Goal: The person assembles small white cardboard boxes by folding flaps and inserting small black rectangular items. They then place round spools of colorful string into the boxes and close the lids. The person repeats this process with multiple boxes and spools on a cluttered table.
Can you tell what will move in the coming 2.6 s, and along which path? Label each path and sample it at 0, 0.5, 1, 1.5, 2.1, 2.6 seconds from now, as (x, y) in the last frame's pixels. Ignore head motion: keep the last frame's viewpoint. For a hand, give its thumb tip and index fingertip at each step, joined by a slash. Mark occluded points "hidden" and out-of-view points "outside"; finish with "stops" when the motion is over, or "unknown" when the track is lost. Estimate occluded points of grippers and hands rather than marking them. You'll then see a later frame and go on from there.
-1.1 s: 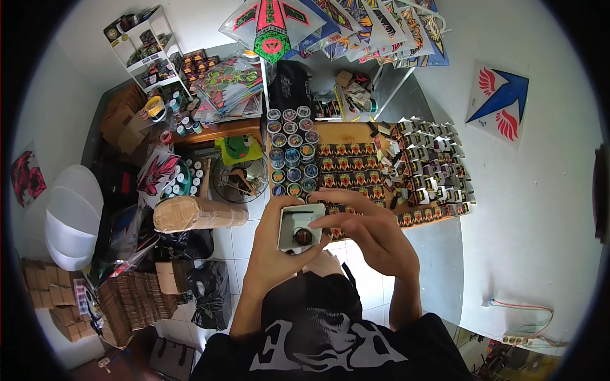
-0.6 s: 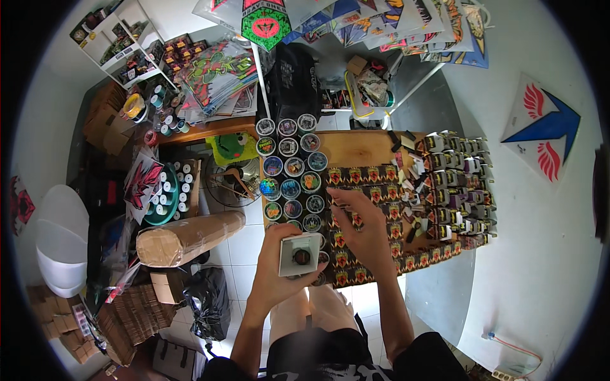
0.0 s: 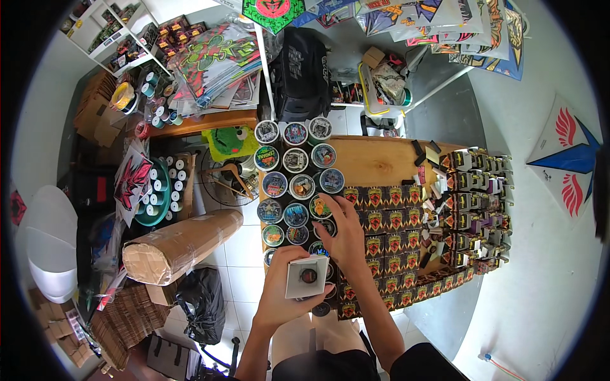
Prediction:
small open white-lined cardboard box: (306, 277) (306, 281) (293, 357) outside outside outside
round string spool with orange and green label: (321, 207) (326, 212) (372, 346) outside hidden hidden
left hand: (330, 290)/(308, 256) (330, 294)/(306, 260) (324, 367)/(297, 339) outside outside outside
right hand: (317, 223)/(324, 195) (322, 226)/(331, 199) (362, 355)/(392, 311) unknown

